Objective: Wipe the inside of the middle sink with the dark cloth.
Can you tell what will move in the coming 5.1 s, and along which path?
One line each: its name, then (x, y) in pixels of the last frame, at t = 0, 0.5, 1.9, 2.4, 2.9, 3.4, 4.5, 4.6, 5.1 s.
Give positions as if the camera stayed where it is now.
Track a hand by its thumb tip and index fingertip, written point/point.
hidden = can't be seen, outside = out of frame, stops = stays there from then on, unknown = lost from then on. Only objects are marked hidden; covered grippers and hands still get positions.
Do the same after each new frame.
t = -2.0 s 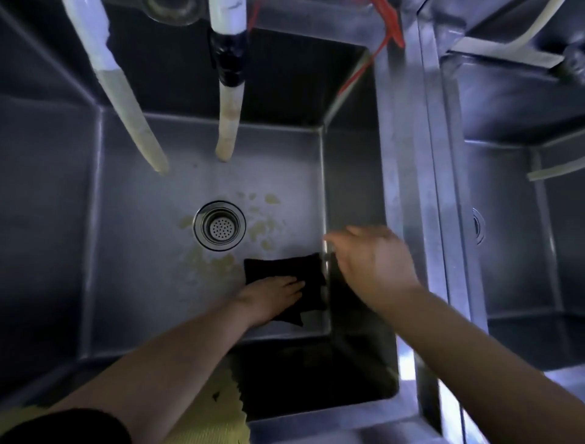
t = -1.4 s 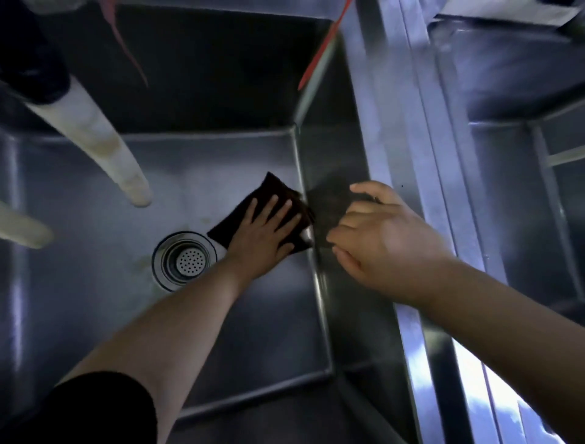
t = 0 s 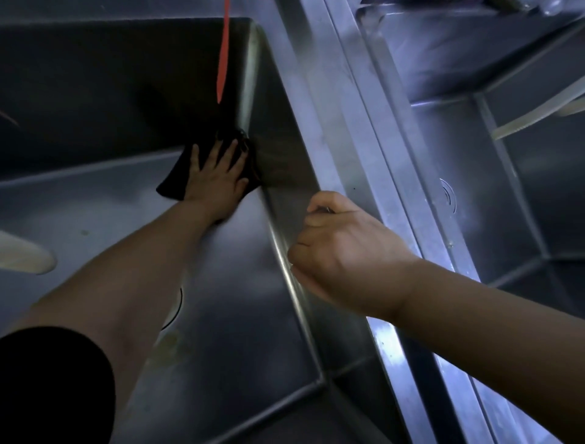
dark brown cloth: (212, 170) (251, 311) (199, 326) (186, 362) (142, 231) (75, 379) (7, 260) (41, 245) outside
left hand: (245, 177)/(242, 149) (267, 356)/(281, 320) (212, 369)/(229, 335) (204, 392)/(228, 359) (169, 246)/(171, 213) (114, 399)/(117, 350) (35, 244)/(2, 218) (78, 232)/(49, 204) (22, 227)/outside
right hand: (310, 244)/(323, 265) (302, 257)/(322, 277) (296, 305)/(321, 321) (298, 302)/(326, 324) (295, 305)/(323, 322) (305, 311)/(319, 326) (164, 316)/(160, 305) (171, 310)/(167, 304) (192, 299)/(181, 293)

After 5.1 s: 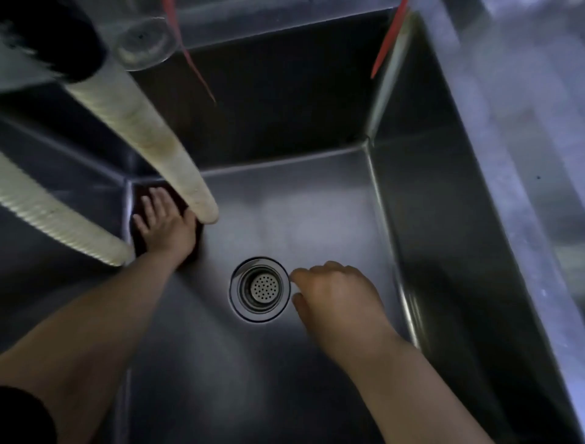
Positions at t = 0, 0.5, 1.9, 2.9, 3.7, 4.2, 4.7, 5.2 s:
dark brown cloth: (165, 218) (300, 188) (291, 345) (157, 264) (241, 440) outside (167, 364) (159, 236)
left hand: (187, 211)/(156, 192) (327, 188)/(315, 158) (56, 438)/(60, 367) (22, 403)/(39, 379) outside outside outside outside
right hand: (305, 292)/(296, 283) (358, 256)/(343, 242) (264, 354)/(296, 314) (138, 289)/(134, 251) outside outside (160, 402)/(127, 373) (139, 262)/(126, 229)

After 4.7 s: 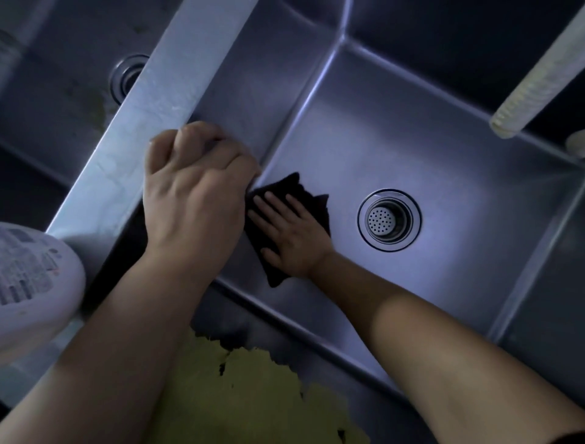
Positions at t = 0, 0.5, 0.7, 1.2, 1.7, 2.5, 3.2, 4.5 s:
dark brown cloth: (286, 225) (344, 117) (337, 128) (306, 203) (358, 87) (325, 255) (375, 300) (393, 291)
left hand: (238, 168)/(247, 171) (235, 176)/(242, 174) (236, 182)/(243, 176) (257, 207)/(267, 197) (255, 207)/(259, 199) (260, 206)/(259, 201) (288, 241)/(289, 233) (313, 232)/(326, 214)
right hand: (267, 248)/(255, 209) (314, 127)/(321, 89) (306, 139)/(317, 103) (282, 224)/(277, 183) (329, 96)/(338, 57) (303, 276)/(302, 235) (345, 316)/(351, 273) (358, 294)/(381, 259)

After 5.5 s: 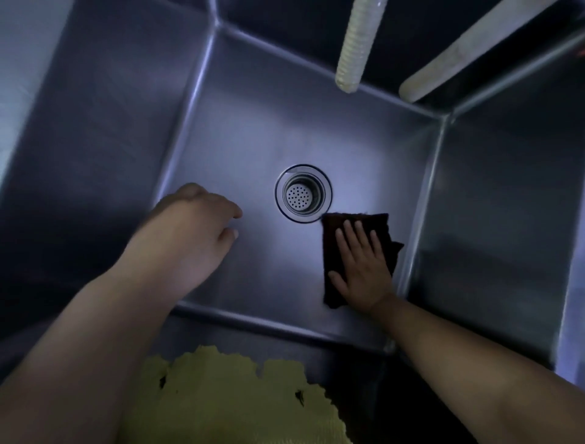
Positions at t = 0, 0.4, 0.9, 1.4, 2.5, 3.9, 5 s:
dark brown cloth: (358, 256) (356, 162) (251, 89) (320, 98) (386, 148) (329, 285) (391, 238)
left hand: (231, 225)/(240, 205) (237, 213)/(238, 194) (228, 225)/(228, 209) (219, 233)/(218, 211) (231, 229)/(235, 205) (251, 223)/(271, 195) (229, 230)/(237, 202)
right hand: (331, 271)/(340, 230) (330, 163)/(351, 136) (222, 98)/(231, 60) (296, 109)/(303, 72) (360, 148)/(381, 120) (313, 308)/(306, 268) (363, 237)/(389, 209)

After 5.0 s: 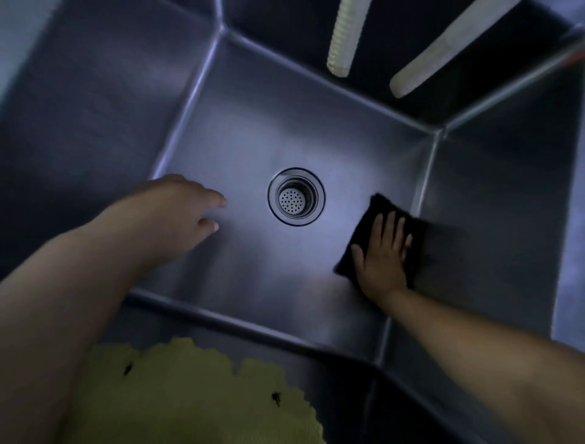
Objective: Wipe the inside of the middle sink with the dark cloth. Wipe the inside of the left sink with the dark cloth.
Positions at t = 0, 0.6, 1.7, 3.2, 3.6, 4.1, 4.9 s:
dark brown cloth: (382, 245) (298, 286) (315, 210) (317, 210) (317, 214) (348, 231) hidden
left hand: (216, 221)/(227, 195) (211, 204)/(223, 189) (263, 202)/(264, 192) (288, 217)/(296, 181) (286, 218)/(292, 181) (276, 194)/(298, 174) unknown
right hand: (354, 242)/(381, 217) (281, 324)/(271, 281) (283, 209)/(298, 209) (278, 216)/(285, 204) (282, 203)/(280, 199) (355, 205)/(348, 208) unknown

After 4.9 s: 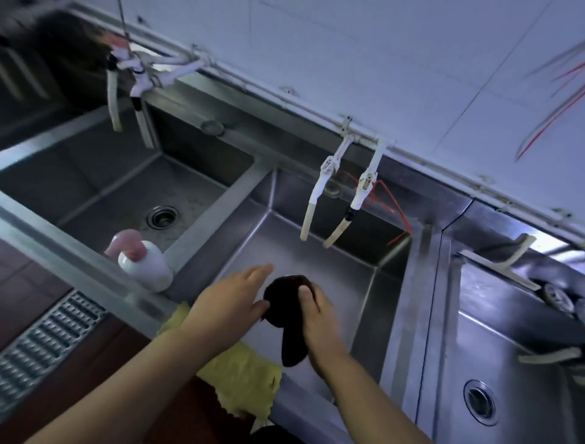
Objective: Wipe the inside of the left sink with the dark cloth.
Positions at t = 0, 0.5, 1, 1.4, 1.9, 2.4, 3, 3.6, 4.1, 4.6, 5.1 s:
dark brown cloth: (289, 311) outside outside (2, 169) (72, 178) (114, 236) (154, 259) (210, 225) (203, 213) (187, 225) (177, 189)
left hand: (270, 294)/(275, 256) outside outside outside (53, 162)/(59, 162) (105, 219)/(116, 222) (114, 219)/(135, 209) (108, 229)/(129, 201) stops
right hand: (300, 285)/(288, 285) outside outside (14, 190)/(16, 185) (91, 192)/(87, 187) (133, 240)/(142, 243) (157, 243)/(177, 258) (198, 218)/(219, 214) (185, 211)/(205, 203) (169, 224)/(192, 215) (161, 184)/(181, 178)

